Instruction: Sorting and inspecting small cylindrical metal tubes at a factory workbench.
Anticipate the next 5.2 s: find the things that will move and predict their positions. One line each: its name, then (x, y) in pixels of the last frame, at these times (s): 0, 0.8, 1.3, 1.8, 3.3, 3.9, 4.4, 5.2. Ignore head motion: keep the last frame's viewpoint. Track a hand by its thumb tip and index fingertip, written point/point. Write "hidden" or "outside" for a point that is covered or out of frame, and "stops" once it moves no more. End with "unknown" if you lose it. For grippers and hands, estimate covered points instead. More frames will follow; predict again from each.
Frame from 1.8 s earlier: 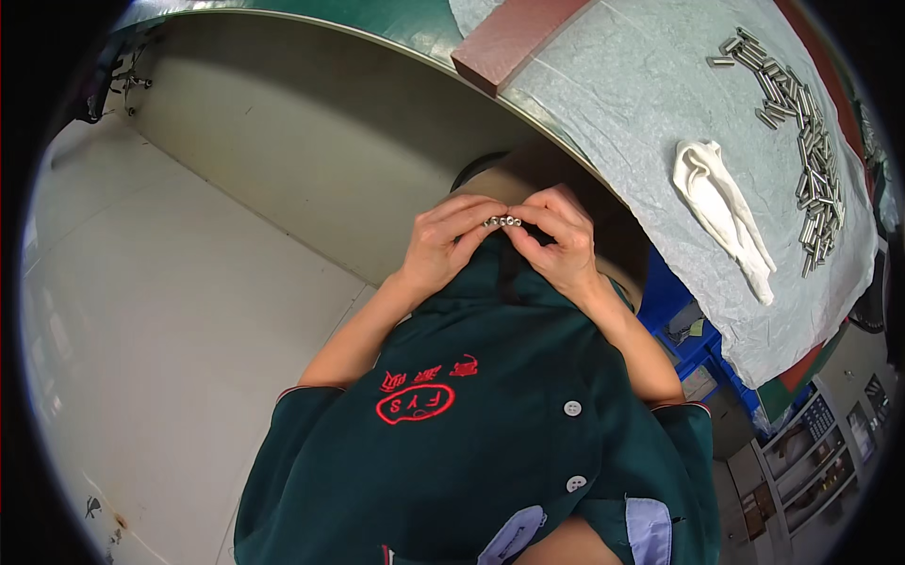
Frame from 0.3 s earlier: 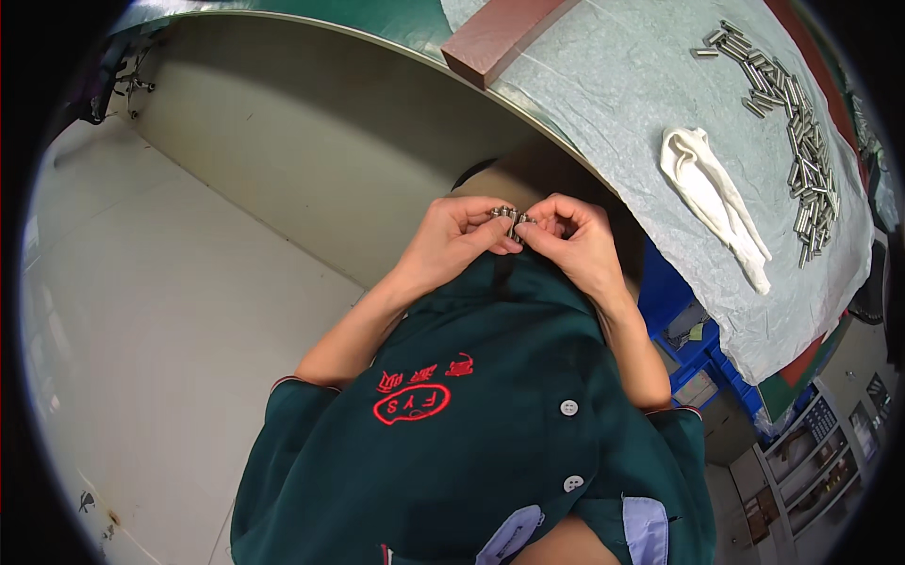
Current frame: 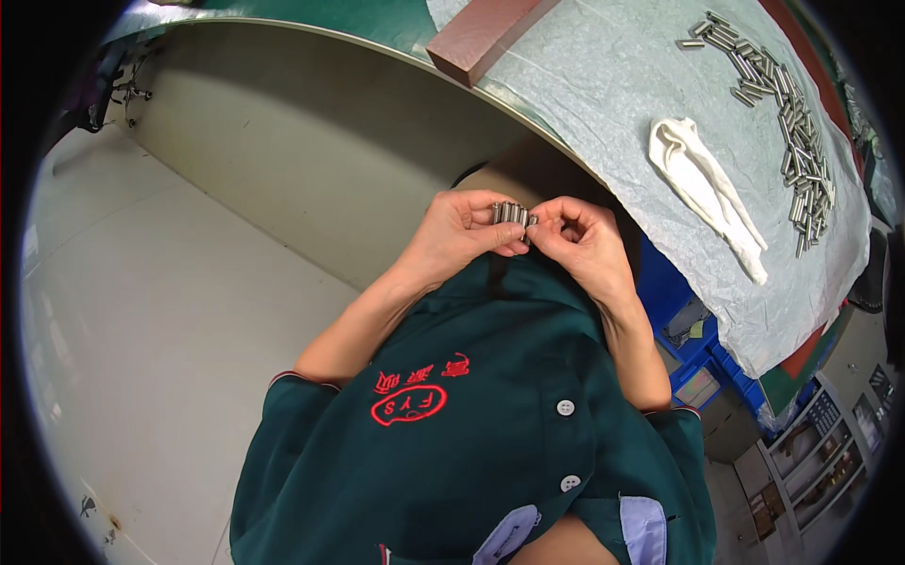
bunch of small metal tubes: (513, 218) (526, 227) (531, 234) (537, 241) hidden hidden hidden hidden
left hand: (513, 226)/(521, 218) (530, 228)/(543, 227) (546, 245)/(550, 239) (555, 254)/(557, 246) (785, 65)/(790, 58) (780, 158)/(790, 149) (765, 159)/(779, 157) (746, 148)/(763, 147)
right hand: (523, 230)/(525, 224) (533, 231)/(542, 224) (556, 230)/(551, 228) (561, 240)/(560, 235) (793, 312)/(795, 311) (810, 215)/(807, 209) (804, 214)/(802, 210) (787, 168)/(794, 172)

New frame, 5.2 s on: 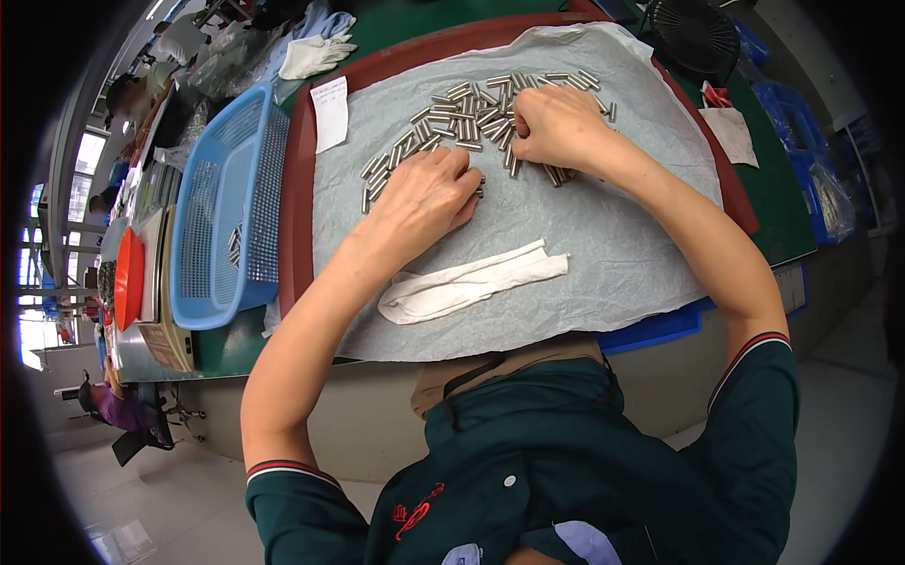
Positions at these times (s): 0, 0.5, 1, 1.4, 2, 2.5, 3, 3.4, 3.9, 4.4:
bunch of small metal tubes: (478, 188) hidden hidden hidden hidden (408, 396) (425, 389) stops
left hand: (464, 198)/(470, 178) (464, 186)/(463, 180) (471, 189)/(469, 186) (465, 197)/(467, 190) (468, 200)/(467, 194) (403, 395)/(405, 381) (420, 397)/(419, 387) (424, 391)/(421, 378) stops
right hand: (517, 141)/(527, 131) (512, 153)/(525, 145) (491, 170)/(503, 158) (495, 181)/(501, 167) (499, 178)/(501, 173) (458, 425)/(449, 416) (435, 392)/(427, 385) (433, 386)/(425, 379) stops

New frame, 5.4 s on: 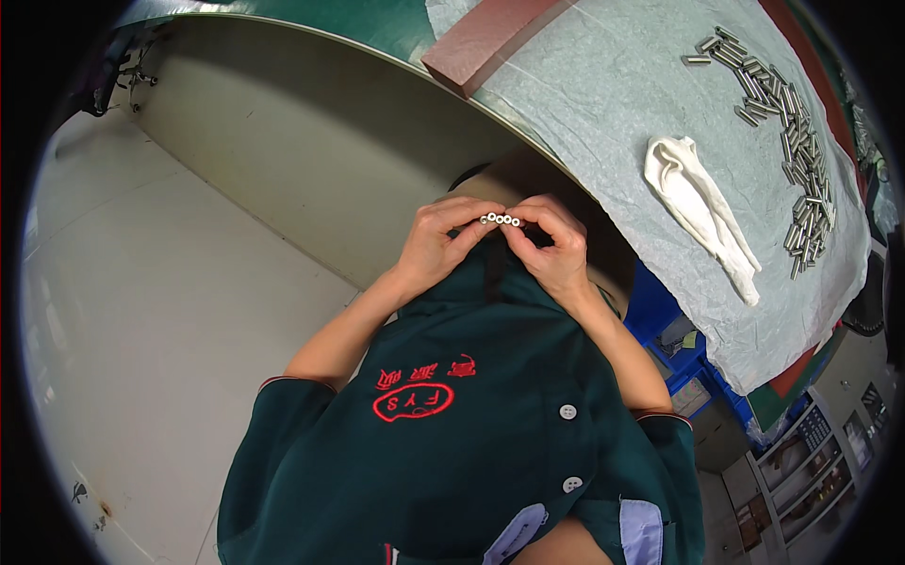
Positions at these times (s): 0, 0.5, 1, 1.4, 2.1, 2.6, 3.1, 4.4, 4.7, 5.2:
bunch of small metal tubes: (501, 219) (501, 220) (503, 219) (506, 219) (513, 225) (528, 236) (544, 251) hidden hidden hidden
left hand: (486, 225)/(494, 207) (487, 227)/(497, 209) (491, 227)/(501, 208) (493, 227)/(503, 207) (511, 235)/(521, 223) (527, 242)/(539, 238) (526, 249)/(552, 251) unknown

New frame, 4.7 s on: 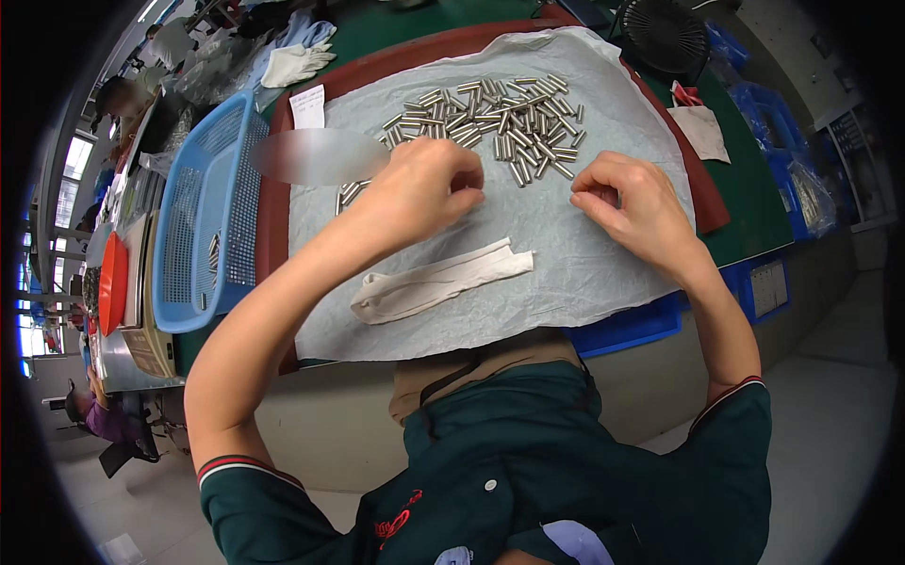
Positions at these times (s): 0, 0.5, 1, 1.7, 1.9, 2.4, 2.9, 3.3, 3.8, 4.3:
bunch of small metal tubes: hidden hidden hidden (522, 186) (531, 189) (521, 187) (519, 194) (525, 196) (539, 194) hidden
left hand: (467, 196)/(462, 185) (508, 179)/(522, 167) (528, 180)/(516, 163) (450, 153)/(450, 145) (470, 156)/(484, 145) (483, 162)/(489, 155) (483, 171)/(491, 160) (480, 171)/(484, 165) (477, 172)/(484, 165) (466, 195)/(471, 188)
right hand: (578, 200)/(583, 195) (552, 166)/(542, 158) (561, 165)/(552, 159) (539, 188)/(528, 176) (544, 193)/(536, 179) (535, 185)/(539, 181) (522, 195)/(526, 186) (531, 200)/(537, 188) (543, 202)/(545, 189) (551, 192)/(554, 190)

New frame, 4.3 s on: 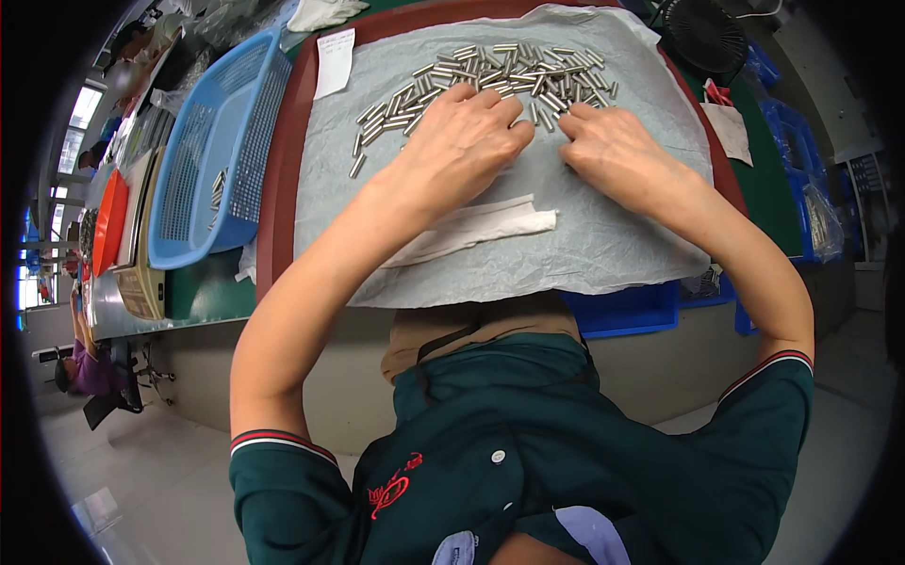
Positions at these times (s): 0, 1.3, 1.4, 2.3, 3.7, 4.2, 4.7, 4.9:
left hand: (495, 148)/(500, 141) (404, 357)/(399, 344) stops
right hand: (577, 159)/(580, 157) (414, 351)/(400, 339) stops

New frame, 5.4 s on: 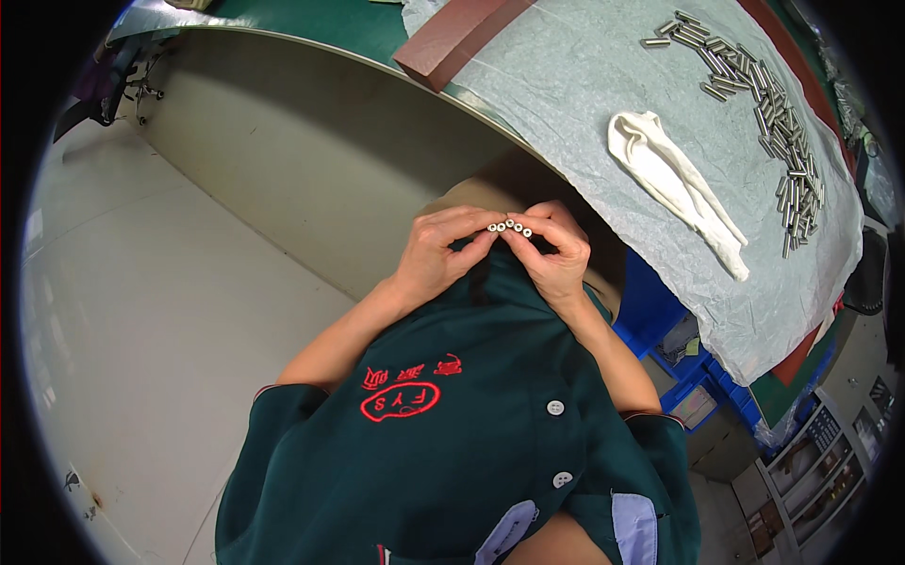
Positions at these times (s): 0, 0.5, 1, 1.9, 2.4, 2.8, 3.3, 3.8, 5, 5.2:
bunch of small metal tubes: (511, 227) (542, 241) (555, 241) (533, 243) (509, 227) hidden hidden hidden hidden hidden
left hand: (485, 236)/(498, 218) (515, 253)/(532, 234) (529, 247)/(547, 230) (527, 236)/(540, 239) (511, 227)/(529, 227) outside unknown
right hand: (500, 234)/(506, 215) (530, 252)/(538, 245) (541, 248)/(549, 238) (545, 244)/(540, 255) (521, 248)/(548, 261) (659, 291)/(670, 296) (774, 300)/(774, 304) (783, 172)/(787, 169) (798, 171)/(799, 168) (787, 166)/(791, 164)

